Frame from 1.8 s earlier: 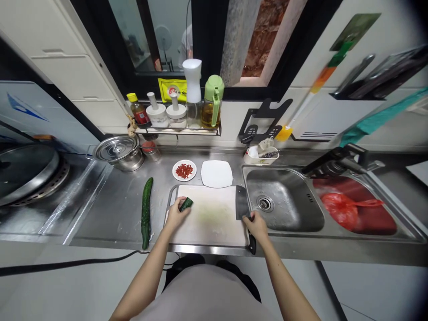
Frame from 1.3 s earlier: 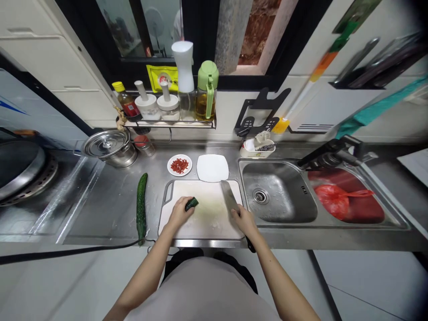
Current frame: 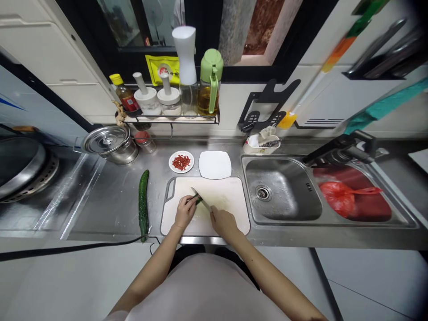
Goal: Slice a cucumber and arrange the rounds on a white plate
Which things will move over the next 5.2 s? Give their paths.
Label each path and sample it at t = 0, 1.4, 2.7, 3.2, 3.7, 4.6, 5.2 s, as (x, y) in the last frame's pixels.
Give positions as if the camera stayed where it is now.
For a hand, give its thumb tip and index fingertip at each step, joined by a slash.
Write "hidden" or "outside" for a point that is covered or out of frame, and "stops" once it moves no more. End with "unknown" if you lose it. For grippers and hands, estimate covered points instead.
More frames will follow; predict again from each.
steel cleaver with black handle: (203, 202) (202, 203) (200, 198) (201, 197) (198, 196) stops
right hand: (213, 212)/(212, 211) (215, 216)/(210, 214) (210, 211)/(206, 209) (211, 210)/(206, 208) (208, 207)/(205, 207) (207, 205)/(204, 205) (205, 204)/(204, 204)

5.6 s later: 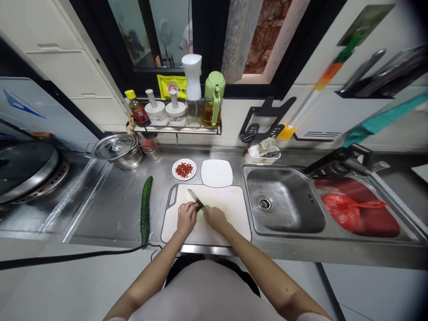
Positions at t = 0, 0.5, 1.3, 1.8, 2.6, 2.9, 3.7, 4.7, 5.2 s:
steel cleaver with black handle: (198, 201) (212, 210) (231, 216) (229, 214) (227, 213) (227, 213) (228, 209) (206, 211) (205, 212)
short dark green cucumber piece: (196, 208) (195, 213) (189, 214) (189, 214) (189, 214) (189, 214) (192, 210) (198, 213) (198, 214)
thin round cucumber slice: hidden hidden (206, 203) (189, 192) (182, 188) stops
left hand: (193, 208)/(198, 205) (190, 208)/(192, 203) (202, 202)/(204, 200) (185, 191)/(187, 190) (178, 187)/(180, 185) (179, 187)/(180, 185) (197, 208)/(195, 203) (199, 216)/(202, 212) (199, 217)/(201, 213)
right hand: (207, 211)/(207, 210) (226, 219)/(223, 209) (241, 227)/(240, 223) (238, 224)/(237, 221) (236, 222)/(236, 220) (236, 221)/(236, 219) (233, 219)/(232, 221) (213, 223)/(214, 223) (213, 224)/(213, 224)

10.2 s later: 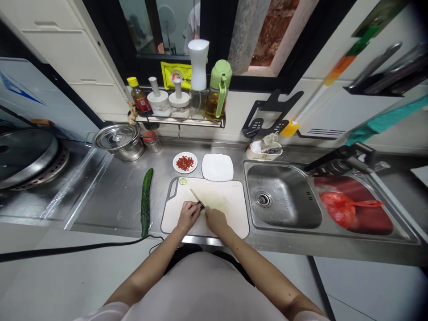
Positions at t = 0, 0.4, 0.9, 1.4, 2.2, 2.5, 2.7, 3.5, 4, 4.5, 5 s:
steel cleaver with black handle: (199, 202) (199, 201) (199, 202) (200, 201) (216, 208) (233, 203) (231, 206) (228, 206) (227, 204) (226, 203) (224, 202)
thin round cucumber slice: hidden hidden hidden hidden (214, 200) (214, 200) (214, 202) (199, 190) (187, 181) stops
left hand: (199, 208)/(202, 206) (199, 208)/(202, 206) (199, 209)/(202, 205) (198, 209)/(200, 205) (201, 192)/(203, 188) (209, 199)/(207, 194) (213, 202)/(213, 198) (197, 189)/(197, 188) (184, 181)/(185, 181) (183, 181)/(183, 182) (189, 196)/(192, 196)
right hand: (208, 212)/(207, 211) (208, 212)/(207, 211) (207, 213)/(207, 212) (209, 212)/(209, 212) (228, 214)/(225, 210) (240, 216)/(240, 218) (238, 218)/(238, 220) (235, 217)/(235, 217) (234, 215)/(233, 216) (233, 214)/(233, 216) (230, 213)/(230, 215)

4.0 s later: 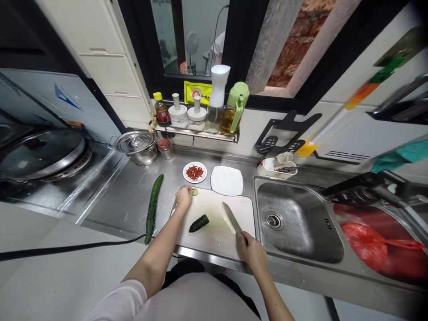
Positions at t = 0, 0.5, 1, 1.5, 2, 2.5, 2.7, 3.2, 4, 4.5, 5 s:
steel cleaver with black handle: (233, 221) (232, 220) (230, 219) (219, 218) (211, 218) (211, 219) (210, 219) (211, 223) (211, 222) (209, 219) (207, 218)
left hand: (191, 191)/(192, 191) (190, 191)/(191, 192) (196, 208)/(198, 207) (205, 224)/(205, 217) (204, 222)/(206, 219) (204, 222)/(206, 221) stops
right hand: (240, 234)/(240, 235) (239, 233)/(239, 235) (237, 231)/(236, 233) (224, 231)/(225, 234) (219, 233)/(219, 234) (218, 233)/(218, 232) (219, 234)/(218, 233) (221, 238)/(220, 238) (220, 238)/(219, 238) (217, 234)/(216, 234) (215, 232)/(214, 232)

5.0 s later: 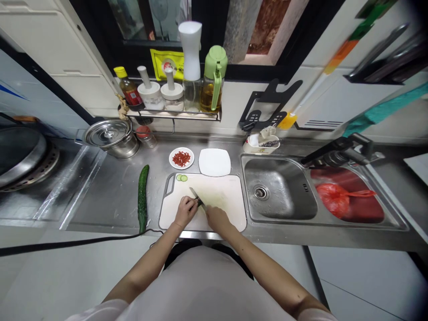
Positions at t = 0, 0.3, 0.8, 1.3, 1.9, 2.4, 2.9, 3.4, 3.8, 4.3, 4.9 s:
steel cleaver with black handle: (199, 200) (199, 199) (198, 198) (197, 197) (196, 196) (197, 196) (199, 196) (210, 202) (217, 209) (216, 212) (220, 210)
short dark green cucumber piece: (195, 202) (196, 202) (196, 202) (196, 202) (196, 202) (196, 202) (195, 207) (192, 218) stops
thin round cucumber slice: hidden hidden hidden hidden hidden hidden (202, 200) (214, 199) (213, 205) (210, 200) (183, 178)
left hand: (196, 203)/(197, 205) (196, 203)/(197, 205) (196, 203)/(196, 206) (196, 203)/(196, 206) (196, 203)/(197, 204) (196, 202)/(197, 205) (197, 204)/(197, 199) (181, 191)/(184, 186) (211, 203)/(211, 202) (206, 199)/(206, 200) (184, 180)/(184, 181)
right hand: (208, 212)/(208, 211) (208, 210)/(207, 210) (207, 209)/(206, 209) (205, 207)/(204, 208) (204, 206)/(203, 206) (203, 205)/(203, 206) (206, 204)/(208, 205) (226, 206)/(222, 202) (224, 209)/(218, 204) (228, 213)/(222, 208) (235, 213)/(231, 208)

